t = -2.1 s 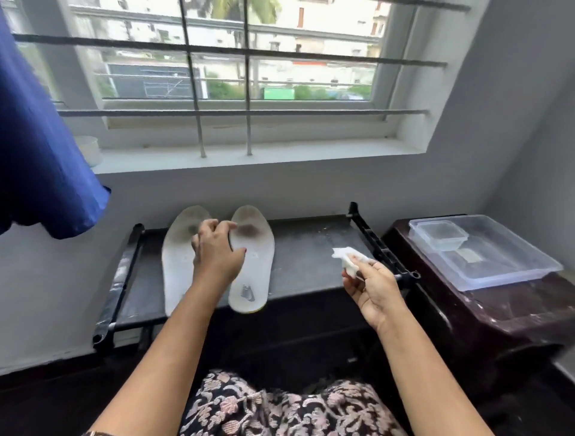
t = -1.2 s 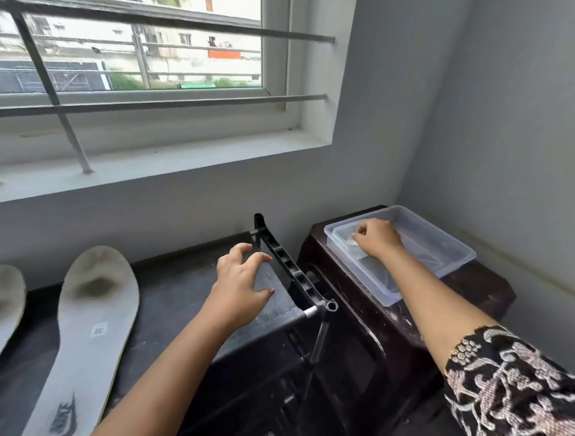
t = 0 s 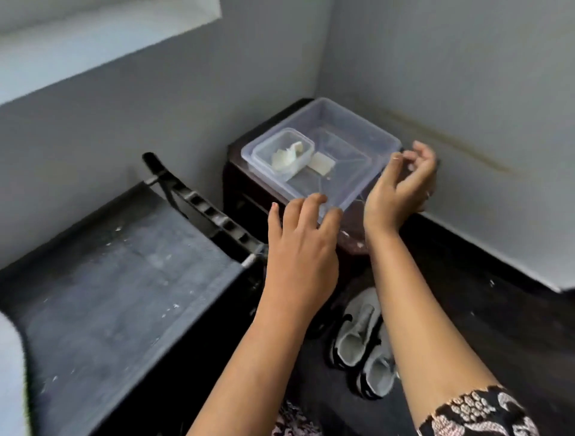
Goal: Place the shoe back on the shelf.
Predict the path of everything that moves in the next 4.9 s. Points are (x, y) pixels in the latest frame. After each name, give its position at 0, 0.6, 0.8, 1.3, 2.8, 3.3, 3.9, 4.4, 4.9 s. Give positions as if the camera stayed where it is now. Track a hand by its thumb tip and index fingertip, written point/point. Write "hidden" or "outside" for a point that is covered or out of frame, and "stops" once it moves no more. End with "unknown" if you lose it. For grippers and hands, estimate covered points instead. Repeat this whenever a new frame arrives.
white Nike sneaker, left foot: (357, 327) (357, 327) (357, 327) (357, 327) (464, 304) (516, 202) (142, 177) (28, 315) (58, 307)
white Nike sneaker, right foot: (380, 364) (380, 364) (380, 364) (380, 364) (496, 327) outside (317, 145) (165, 221) (180, 235)
left hand: (322, 250)/(332, 218) (371, 373)/(377, 332) (361, 382)/(368, 343) (343, 381)/(352, 355) (484, 389)/(480, 386) outside (251, 314)/(249, 336) (101, 426)/(114, 413) (140, 402)/(143, 395)
right hand: (402, 157)/(414, 148) (406, 375)/(439, 360) (394, 391)/(421, 372) (363, 398)/(376, 375) (543, 388)/(543, 392) outside (327, 232)/(318, 225) (172, 361)/(157, 346) (256, 411)/(209, 385)

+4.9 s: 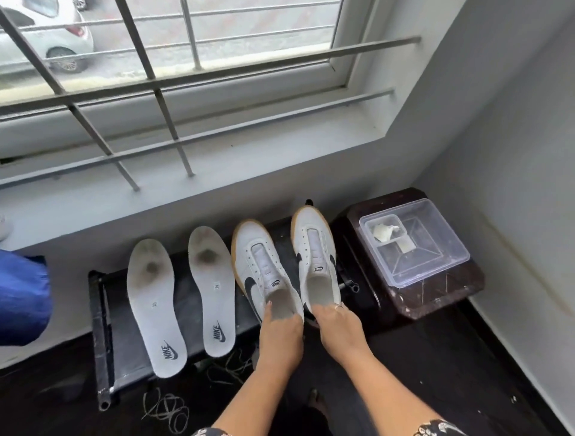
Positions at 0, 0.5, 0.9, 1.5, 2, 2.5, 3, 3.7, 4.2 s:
white Nike sneaker, left foot: (264, 271) (262, 271) (260, 267) (260, 267) (260, 267) (262, 273) (266, 264) (269, 264) (268, 259)
white Nike sneaker, right foot: (314, 258) (315, 258) (317, 258) (306, 252) (309, 253) (309, 254) (309, 254) (308, 250) (307, 248)
left hand: (294, 328)/(291, 326) (309, 302)/(300, 300) (314, 275)/(298, 279) (306, 276)/(304, 279) (306, 255)/(296, 263) (276, 308)/(245, 286) (265, 303)/(243, 271) (282, 305)/(248, 284) (275, 307)/(250, 286)
right hand: (332, 357)/(321, 337) (324, 314)/(321, 307) (327, 290)/(346, 274) (349, 276)/(343, 271) (332, 277)/(339, 267) (289, 305)/(296, 289) (301, 287)/(300, 289) (308, 285)/(322, 277) (308, 278)/(306, 281)

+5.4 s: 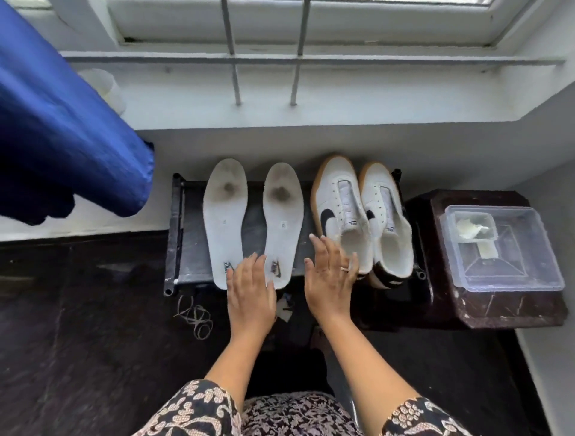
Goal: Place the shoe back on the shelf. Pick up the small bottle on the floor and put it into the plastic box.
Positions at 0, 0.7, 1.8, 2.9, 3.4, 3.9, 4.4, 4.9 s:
small blue bottle: hidden (266, 310) (281, 298) (220, 325) (215, 327) (216, 327) (202, 338) (213, 331)
small blue bottle: hidden hidden (220, 293) (220, 293) (222, 292) (220, 296) (217, 315) (240, 318)
left hand: (271, 285)/(262, 257) (216, 368)/(205, 343) (231, 344)/(224, 330) (223, 329)/(219, 321) (217, 329)/(216, 327) (219, 329)/(217, 326) (208, 336)/(200, 339) (215, 332)/(211, 326)
right hand: (310, 261)/(316, 235) (265, 339)/(255, 331) (271, 313)/(271, 303) (219, 317)/(220, 315) (227, 288)/(224, 284) (225, 291)/(227, 290) (219, 317)/(220, 311) (240, 323)/(239, 318)

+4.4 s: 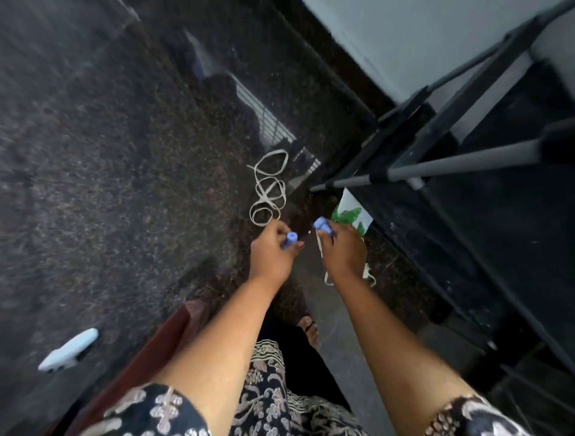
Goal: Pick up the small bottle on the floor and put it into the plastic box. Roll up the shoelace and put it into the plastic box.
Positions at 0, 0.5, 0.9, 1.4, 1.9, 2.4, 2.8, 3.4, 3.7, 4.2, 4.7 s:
small blue bottle: (290, 239) (410, 296) outside hidden outside outside outside outside outside outside hidden
small blue bottle: (323, 226) (456, 315) outside hidden outside outside outside outside outside outside hidden
left hand: (301, 245)/(291, 239) (417, 303)/(430, 288) unknown
right hand: (321, 230)/(325, 223) (440, 319)/(438, 305) outside unknown

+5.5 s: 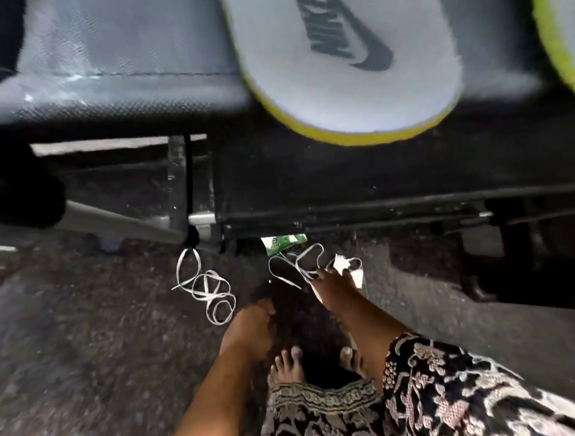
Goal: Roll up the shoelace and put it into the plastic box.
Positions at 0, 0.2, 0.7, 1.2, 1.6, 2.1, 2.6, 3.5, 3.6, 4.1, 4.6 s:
white shoelace: (301, 265) (302, 266) (309, 278) (368, 238) outside outside outside hidden hidden hidden hidden
left hand: (269, 322)/(269, 325) (271, 323)/(269, 320) (311, 301)/(308, 266) (349, 242)/(369, 260) unknown
right hand: (321, 288)/(314, 282) (320, 283)/(317, 278) (325, 293)/(319, 290) (415, 249)/(384, 245) (555, 372)/(522, 384) unknown

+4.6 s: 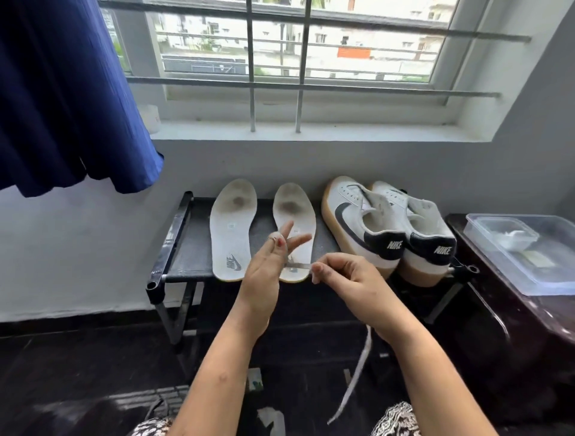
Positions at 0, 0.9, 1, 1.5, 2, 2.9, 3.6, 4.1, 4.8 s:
white shoelace: (296, 264) (293, 271) (310, 284) (277, 253) (312, 284) (307, 289) (307, 283) (304, 288) (311, 290)
left hand: (283, 232)/(298, 219) (288, 245)/(318, 247) (304, 247)/(349, 276) (243, 226)/(296, 226) (298, 239)/(337, 306) (304, 256)/(312, 291) (298, 251)/(324, 264) (291, 253)/(315, 267) (308, 262)/(300, 284)
right hand: (310, 261)/(315, 283) (313, 263)/(315, 282) (322, 252)/(321, 269) (292, 279)/(290, 295) (321, 260)/(319, 276) (310, 274)/(301, 280) (309, 275)/(308, 266) (305, 282)/(296, 251) (322, 288)/(302, 281)

